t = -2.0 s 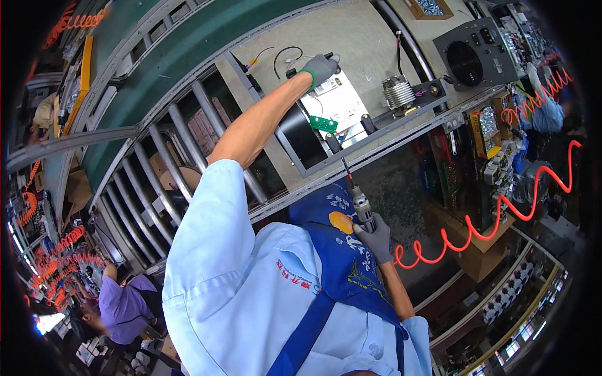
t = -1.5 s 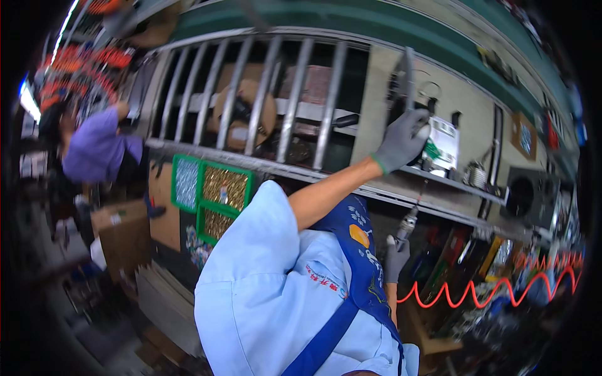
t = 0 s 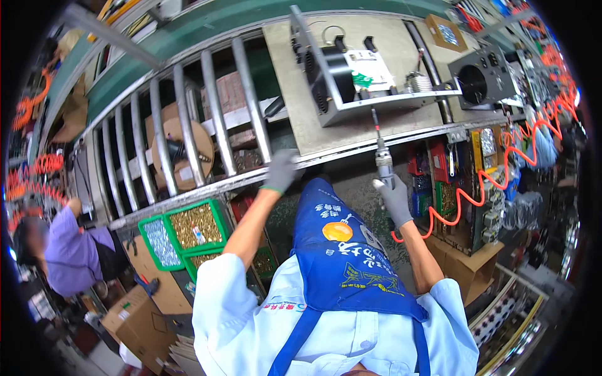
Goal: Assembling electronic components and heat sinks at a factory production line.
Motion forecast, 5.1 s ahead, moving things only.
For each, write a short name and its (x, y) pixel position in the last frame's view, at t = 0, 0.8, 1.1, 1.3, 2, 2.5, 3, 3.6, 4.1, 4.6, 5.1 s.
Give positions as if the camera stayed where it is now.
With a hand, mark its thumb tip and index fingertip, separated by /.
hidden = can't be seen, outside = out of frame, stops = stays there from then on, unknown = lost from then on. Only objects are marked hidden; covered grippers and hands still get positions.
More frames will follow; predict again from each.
pneumatic screwdriver with coiled hose: (384, 162) (374, 178) (377, 183) (378, 184) (376, 181) (375, 187) (374, 187) (372, 177) (370, 169) (368, 169) (377, 183)
left hand: (287, 163)/(292, 155) (325, 146)/(324, 143) (352, 147)/(357, 141) (363, 102)/(367, 97) (361, 39)/(361, 38) (383, 42)/(377, 43) (373, 52)/(366, 52) (367, 106)/(364, 106) (359, 101)/(358, 103) (364, 98)/(351, 103) (385, 128)/(381, 122)
right hand: (376, 183)/(381, 184) (368, 198)/(373, 196) (370, 199)/(377, 197) (371, 200)/(378, 198) (370, 199)/(378, 197) (367, 202)/(375, 200) (365, 201)/(372, 199) (364, 193)/(371, 192) (364, 187)/(371, 186) (366, 187)/(372, 185) (375, 204)/(381, 201)

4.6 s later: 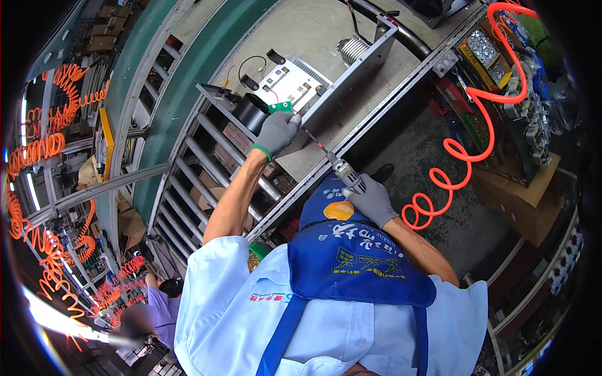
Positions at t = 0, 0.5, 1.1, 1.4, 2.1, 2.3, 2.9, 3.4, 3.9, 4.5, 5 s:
pneumatic screwdriver with coiled hose: (345, 173) (362, 180) (409, 181) (405, 178) (385, 159) (381, 154) (376, 157) (378, 155) (380, 151) (373, 149) (372, 150)
left hand: (298, 117)/(294, 127) (340, 125)/(336, 120) (355, 121)/(358, 122) (365, 126)/(369, 129) (345, 86)/(331, 81) (354, 91)/(332, 92) (354, 92)/(342, 92) (358, 90)/(346, 80) (333, 143)/(334, 140) (325, 115)/(326, 107) (323, 99)/(323, 99)
right hand: (347, 193)/(358, 185) (365, 203)/(376, 193) (408, 206)/(417, 199) (407, 204)/(414, 195) (390, 186)/(395, 177) (383, 180)/(391, 173) (378, 182)/(386, 174) (377, 177)/(386, 172) (379, 174)/(387, 169) (376, 173)/(385, 165) (374, 173)/(384, 165)

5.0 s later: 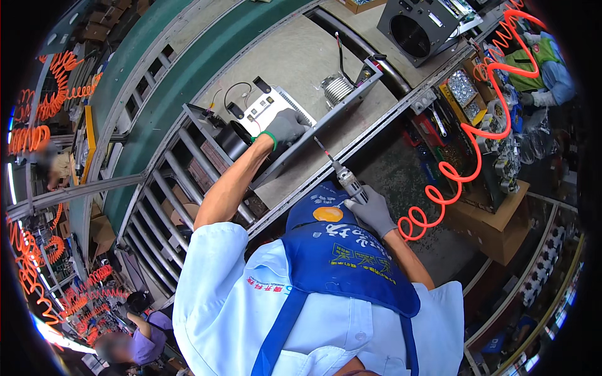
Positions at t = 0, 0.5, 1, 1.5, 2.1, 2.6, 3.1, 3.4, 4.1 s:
pneumatic screwdriver with coiled hose: (347, 181) (349, 182) (351, 182) (379, 189) (421, 145) hidden hidden hidden hidden
gray metal chassis with heat sink and fan: (277, 124) (278, 125) (278, 128) (283, 129) (271, 146) (311, 167) (307, 161) (288, 158) (248, 158)
beige pallet board: (284, 99) (284, 99) (284, 99) (284, 99) (284, 99) (284, 99) (284, 99) (284, 99) (258, 119)
left hand: (306, 131)/(306, 130) (307, 133)/(309, 131) (315, 136)/(313, 135) (213, 103)/(198, 101) (176, 124)/(174, 127) (188, 202)/(184, 201) (196, 213)/(195, 214) (194, 217)/(191, 218) (209, 173)/(191, 171)
right hand: (348, 203)/(358, 196) (350, 203)/(359, 196) (350, 202)/(360, 197) (378, 209)/(387, 202) (422, 144)/(431, 150) (414, 118)/(414, 116) (384, 125)/(387, 124) (363, 109)/(366, 109) (346, 127)/(343, 119)

